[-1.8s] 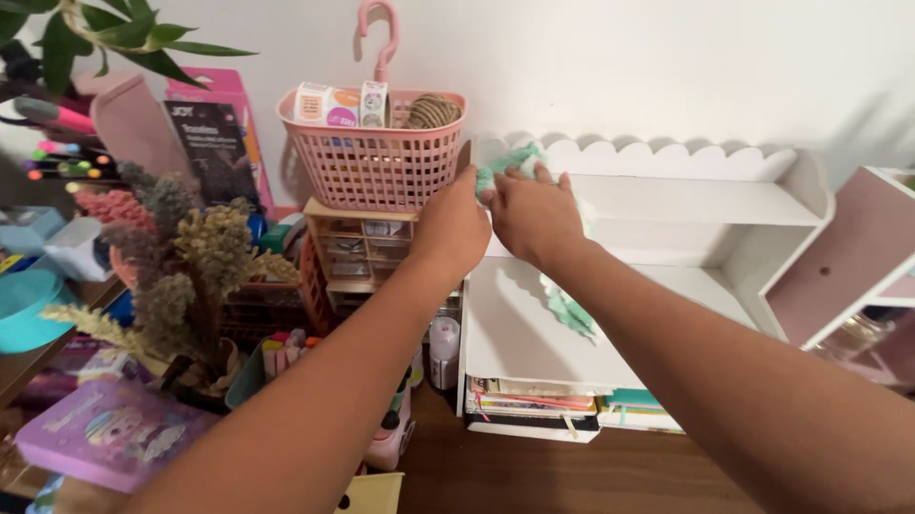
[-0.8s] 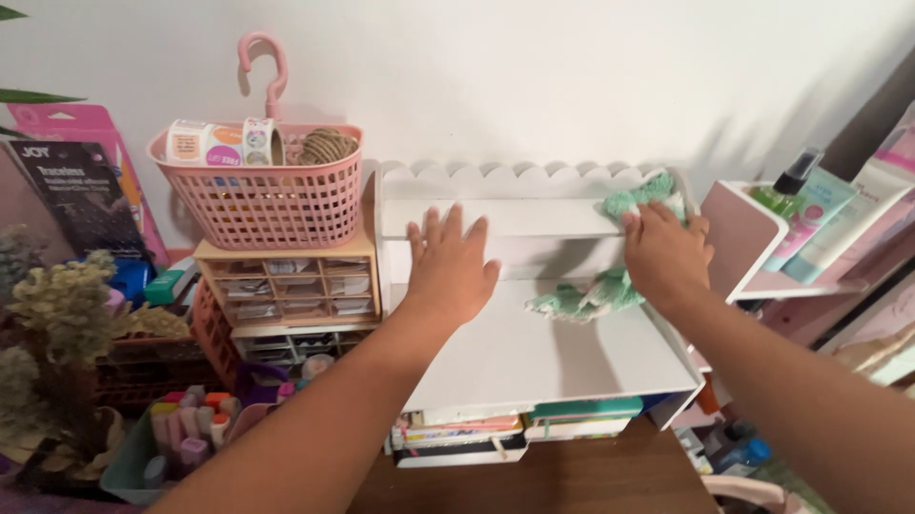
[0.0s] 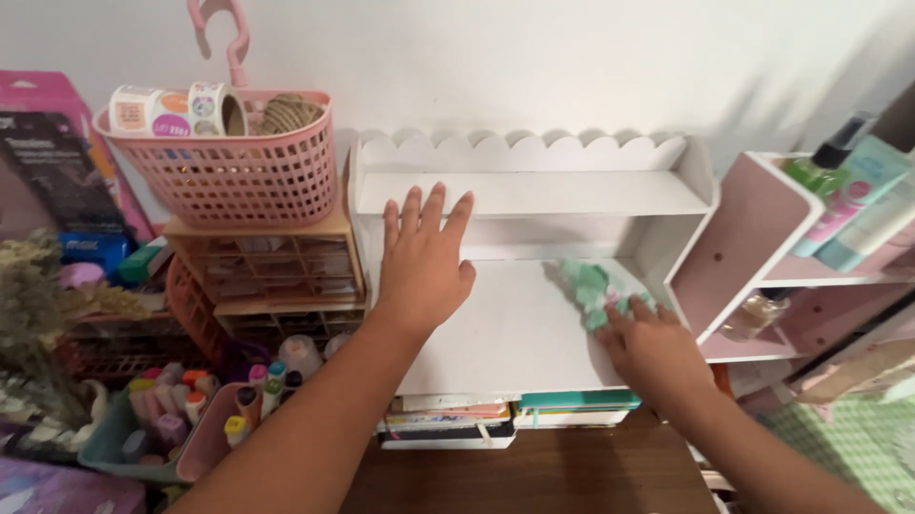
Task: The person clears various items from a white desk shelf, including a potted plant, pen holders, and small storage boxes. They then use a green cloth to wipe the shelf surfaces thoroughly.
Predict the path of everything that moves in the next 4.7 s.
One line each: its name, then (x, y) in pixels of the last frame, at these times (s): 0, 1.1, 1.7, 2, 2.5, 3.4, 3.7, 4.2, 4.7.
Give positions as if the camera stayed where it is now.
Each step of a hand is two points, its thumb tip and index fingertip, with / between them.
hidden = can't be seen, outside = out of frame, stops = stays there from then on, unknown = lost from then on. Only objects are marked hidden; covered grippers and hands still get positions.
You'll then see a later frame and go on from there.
green and white cloth: (600, 293) (479, 266) (474, 265) (548, 272) (452, 265) (386, 329) (377, 370) (617, 322) (500, 299)
left hand: (463, 265)/(467, 195) (437, 275)/(448, 198) (429, 268)/(449, 198) (388, 252)/(431, 197) (339, 259)/(378, 198) (353, 266)/(379, 209) stops
right hand: (606, 337)/(612, 312) (486, 281)/(491, 262) (476, 293)/(479, 270) (558, 288)/(565, 275) (466, 288)/(471, 269) (408, 348)/(379, 331) (411, 389)/(375, 367) (625, 341)/(626, 322) (499, 322)/(509, 304)

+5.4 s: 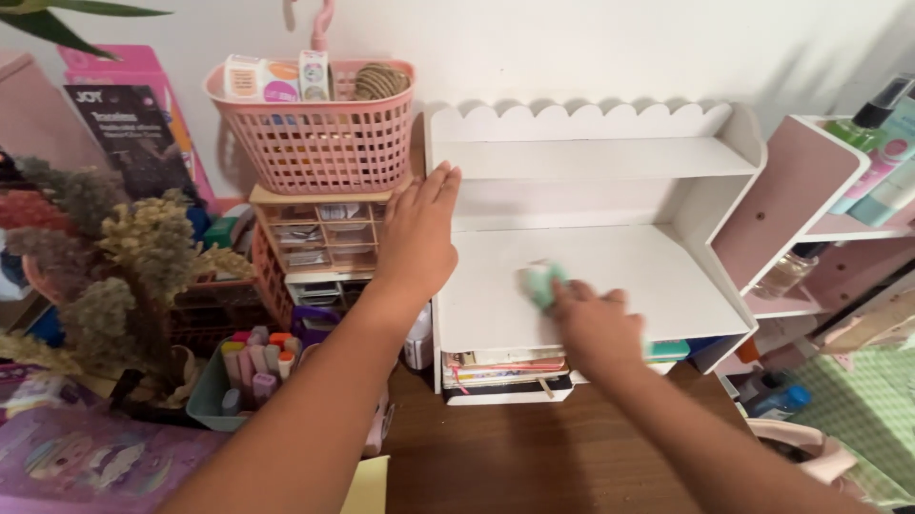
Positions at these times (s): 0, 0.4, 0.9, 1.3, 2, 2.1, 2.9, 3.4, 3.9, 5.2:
green and white cloth: (543, 284) (661, 273) (503, 244) (478, 286) (455, 307) (456, 320) (474, 297) (508, 295) (510, 267) (649, 232)
right hand: (569, 317)/(556, 282) (667, 295)/(666, 270) (513, 262)/(504, 239) (420, 263)/(434, 223) (477, 335)/(446, 307) (480, 350)/(447, 320) (465, 330)/(461, 297) (445, 308)/(446, 277) (433, 277)/(437, 245) (638, 245)/(639, 230)

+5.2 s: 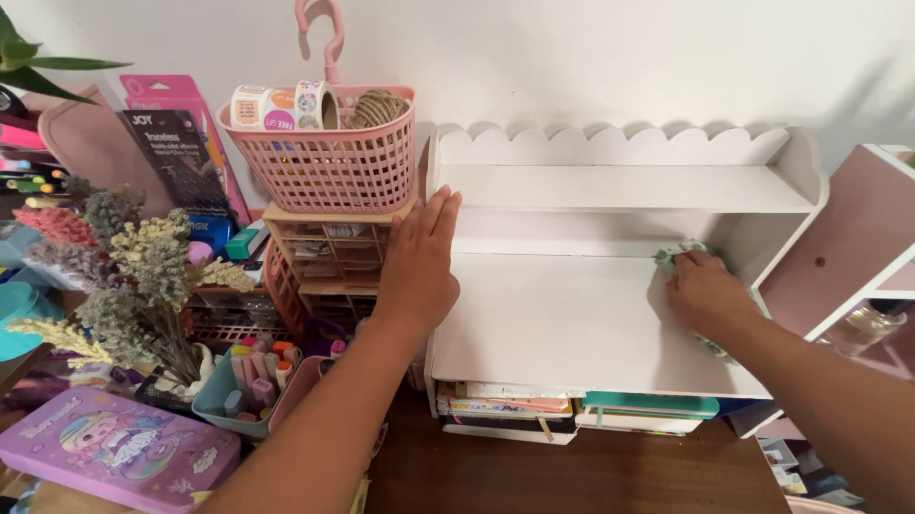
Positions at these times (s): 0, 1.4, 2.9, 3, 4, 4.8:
green and white cloth: (689, 264) (717, 287) (745, 365) (742, 360) (724, 326) (635, 299)
right hand: (675, 279)/(679, 261) (696, 302)/(703, 279) (749, 406)/(736, 361) (746, 400)/(736, 360) (685, 274)/(698, 263) (577, 279)/(582, 271)

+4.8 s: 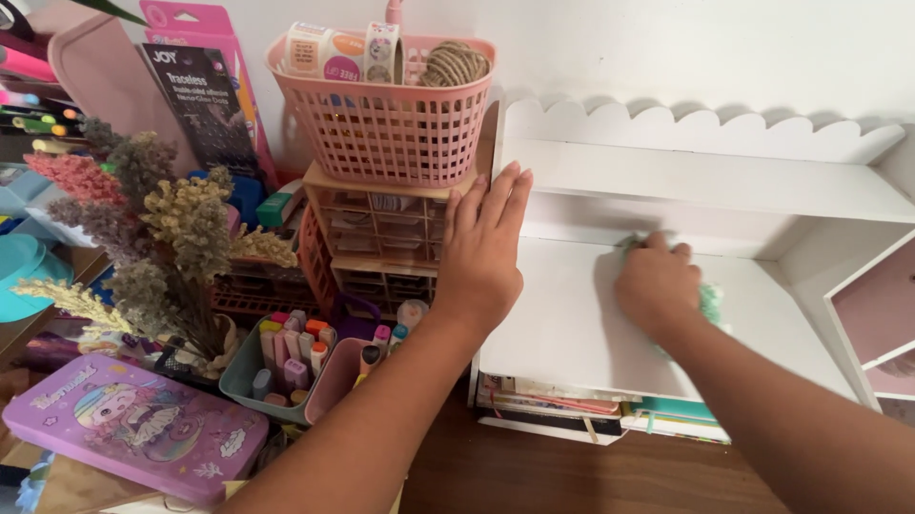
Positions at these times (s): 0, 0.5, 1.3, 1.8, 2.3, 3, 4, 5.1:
green and white cloth: (701, 300) (589, 277) (581, 330) (559, 437) (542, 347) (617, 323) (780, 346) (580, 343)
right hand: (637, 273)/(641, 264) (508, 271)/(512, 235) (512, 334)/(497, 312) (536, 396)/(500, 373) (478, 329)/(481, 302) (584, 310)/(598, 274) (726, 315)/(743, 285) (497, 348)/(501, 304)

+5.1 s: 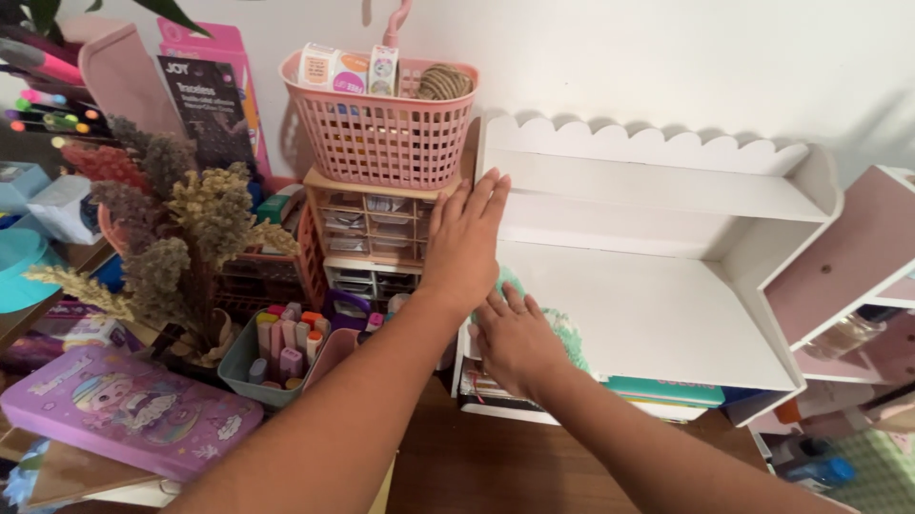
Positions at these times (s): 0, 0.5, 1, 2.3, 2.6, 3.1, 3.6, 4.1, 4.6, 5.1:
green and white cloth: (550, 326) (536, 330) (543, 320) (621, 287) (685, 298) (712, 302) (738, 329) (736, 335) (728, 312) (717, 301)
right hand: (477, 331)/(480, 294) (476, 353)/(485, 308) (483, 320)/(480, 287) (584, 278)/(584, 249) (649, 282)/(650, 254) (680, 290)/(686, 264) (701, 325)/(708, 296) (693, 322)/(707, 295) (685, 299)/(700, 276) (676, 278)/(692, 258)

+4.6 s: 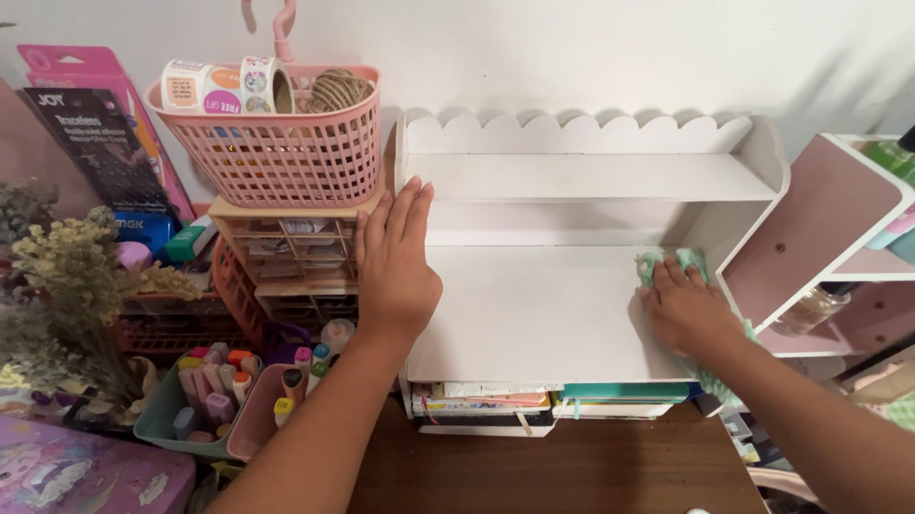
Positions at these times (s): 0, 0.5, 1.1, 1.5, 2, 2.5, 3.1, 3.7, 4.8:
green and white cloth: (691, 300) (680, 288) (563, 289) (489, 298) (493, 326) (516, 338) (549, 333) (581, 259) (489, 394)
left hand: (404, 261)/(425, 189) (403, 262)/(424, 191) (405, 265)/(422, 189) (410, 263)/(426, 188) (423, 310)/(440, 269) (458, 329)/(470, 306) (514, 351)/(517, 338) (471, 262)/(458, 233) (460, 381)/(459, 353)
right hand: (645, 290)/(661, 263) (637, 268)/(652, 245) (525, 279)/(541, 248) (412, 311)/(419, 262) (429, 332)/(430, 297) (548, 329)/(559, 309) (602, 355)/(579, 298) (658, 264)/(675, 241) (494, 361)/(503, 292)

